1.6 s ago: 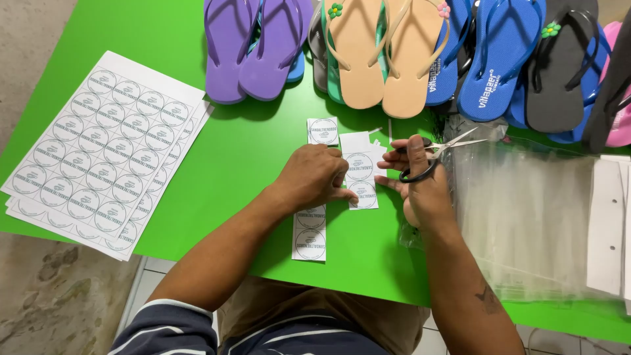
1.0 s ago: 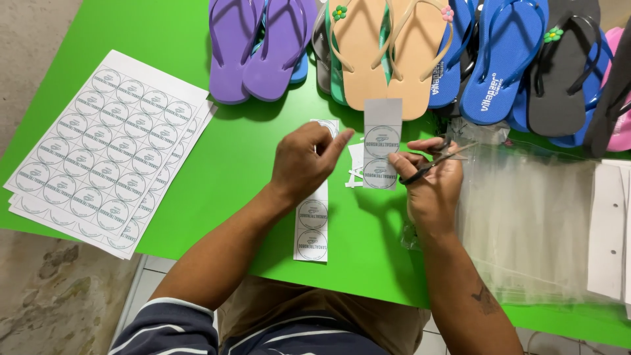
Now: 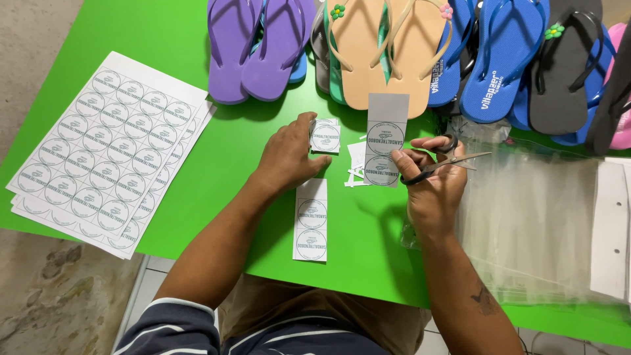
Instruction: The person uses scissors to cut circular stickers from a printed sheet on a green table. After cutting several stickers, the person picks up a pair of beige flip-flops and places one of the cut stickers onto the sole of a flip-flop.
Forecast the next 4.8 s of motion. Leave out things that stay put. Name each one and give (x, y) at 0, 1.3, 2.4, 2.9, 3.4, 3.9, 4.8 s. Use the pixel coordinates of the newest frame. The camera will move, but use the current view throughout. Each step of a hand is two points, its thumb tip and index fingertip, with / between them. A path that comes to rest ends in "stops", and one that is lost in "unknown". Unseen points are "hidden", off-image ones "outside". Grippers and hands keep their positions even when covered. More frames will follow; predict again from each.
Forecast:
black-handled scissors: (439, 164) (431, 160) (362, 180) (362, 179) stops
printed sticker strip: (385, 140) (352, 129) (333, 114) (348, 130) stops
left hand: (325, 160)/(313, 116) (354, 134)/(349, 146) (337, 119)/(336, 118) (351, 137)/(351, 136) stops
right hand: (396, 150)/(427, 148) (373, 156)/(402, 146) (350, 182)/(348, 208) (348, 179)/(347, 208) (346, 178)/(348, 209) stops

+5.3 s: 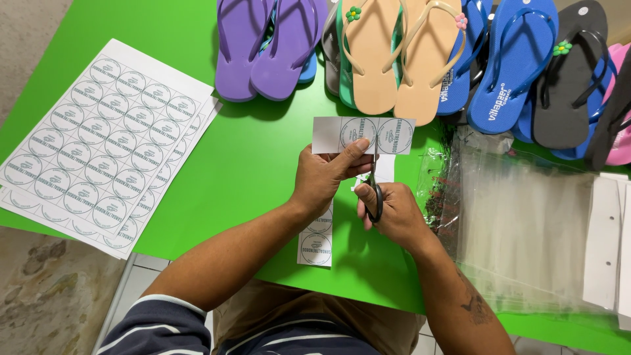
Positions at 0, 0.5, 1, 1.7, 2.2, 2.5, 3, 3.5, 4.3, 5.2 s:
printed sticker strip: (363, 135) (362, 135) (364, 140) (365, 141) (363, 142) (363, 144) (364, 146) (363, 145) (365, 149) (364, 151)

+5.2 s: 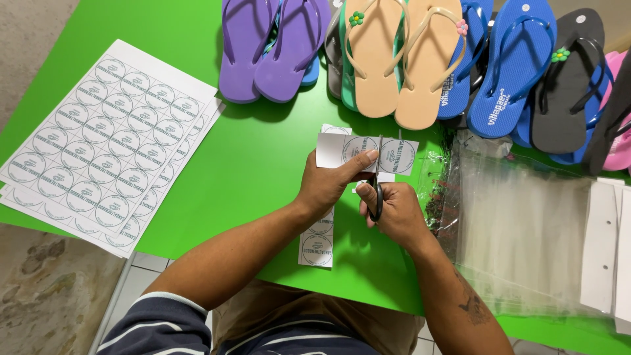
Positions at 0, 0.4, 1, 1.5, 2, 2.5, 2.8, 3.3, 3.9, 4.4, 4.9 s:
black-handled scissors: (377, 182) (375, 183) (374, 183) (387, 177) (436, 176) (444, 171) (469, 172) (461, 173) (463, 174) (458, 176) (455, 175)
printed sticker strip: (366, 153) (364, 154) (362, 154) (320, 122) (360, 155) (397, 150) (432, 138) (423, 141) (424, 143) (419, 145) (416, 145)
single cut sticker: hidden hidden hidden (364, 130) (385, 170) (379, 181) (368, 140) (354, 117) (343, 128) (343, 137) (342, 142)
left hand: (371, 157)/(363, 151) (373, 158)/(364, 151) (377, 158)/(367, 150) (358, 127)/(348, 127) (378, 169)/(363, 168) (378, 171)/(376, 153) (357, 146)/(359, 133) (345, 127)/(343, 122) (333, 130)/(324, 133) (331, 139)/(327, 141) (323, 143)/(322, 139)
right hand: (357, 182)/(361, 214) (355, 181)/(361, 215) (353, 184)/(363, 218) (362, 181)/(368, 209) (383, 172)/(397, 156) (393, 161)/(401, 165) (428, 151)/(436, 161) (418, 152)/(427, 160) (420, 154)/(428, 163) (416, 155)/(423, 165) (412, 156)/(420, 164)

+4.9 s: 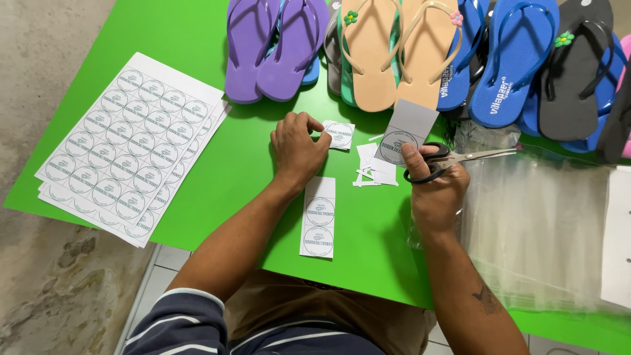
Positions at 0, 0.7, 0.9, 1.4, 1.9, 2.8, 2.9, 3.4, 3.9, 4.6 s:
black-handled scissors: (446, 161) (439, 158) (445, 159) (441, 159) (420, 152) (368, 179) (368, 178) (371, 175) stops
printed sticker strip: (406, 133) (398, 137) (394, 150) (383, 138) (369, 124) (364, 124) (366, 126) stops
left hand: (320, 137)/(318, 133) (381, 163)/(374, 159) (373, 170)/(366, 166) (374, 139)/(370, 139) (361, 132)/(351, 141) (358, 130)/(349, 141) (358, 132)/(349, 143) stops
right hand: (402, 144)/(411, 151) (394, 143)/(405, 150) (405, 143)/(413, 149) (395, 146)/(403, 154) (409, 144)/(385, 167) (357, 181)/(358, 211) (355, 179)/(363, 212) (360, 173)/(361, 207) stops

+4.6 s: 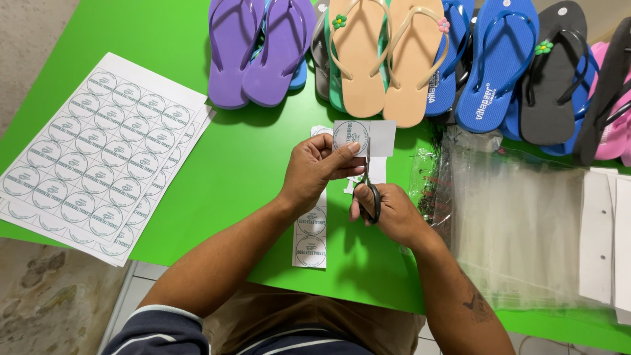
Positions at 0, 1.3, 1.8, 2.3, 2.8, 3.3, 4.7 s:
printed sticker strip: (363, 138) (360, 135) (356, 145) (358, 147) (357, 146) (356, 147) (359, 154)

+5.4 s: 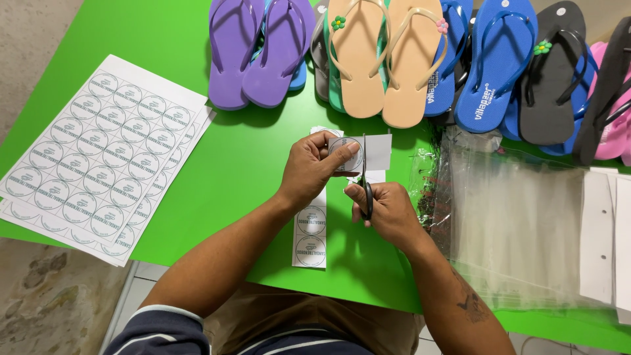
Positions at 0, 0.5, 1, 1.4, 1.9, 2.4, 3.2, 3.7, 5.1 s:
black-handled scissors: (365, 180) (404, 166) (423, 168) (425, 169) (426, 172) (420, 168) (411, 169) (391, 163) (392, 165)
printed sticker strip: (358, 153) (349, 155) (360, 160) (362, 142) (331, 131) (333, 140) hidden hidden hidden
stack of cut stickers: (326, 131) (326, 131) (326, 131) (326, 131) (326, 131) (355, 145) (365, 138) (352, 135) (316, 127)
left hand: (356, 146)/(347, 152) (360, 163)/(353, 156) (367, 185)/(364, 143) (353, 146)/(349, 153) (322, 130)/(315, 141) (322, 139)/(313, 142) (343, 148)/(338, 115) (321, 156)/(334, 120) (325, 151)/(332, 123)
right hand: (347, 184)/(354, 220) (389, 153)/(366, 177) (377, 164)/(399, 155) (384, 157)/(406, 152) (384, 159)/(405, 153) (380, 161)/(398, 155) (373, 163)/(391, 156) (354, 180)/(368, 150) (350, 176)/(368, 143)

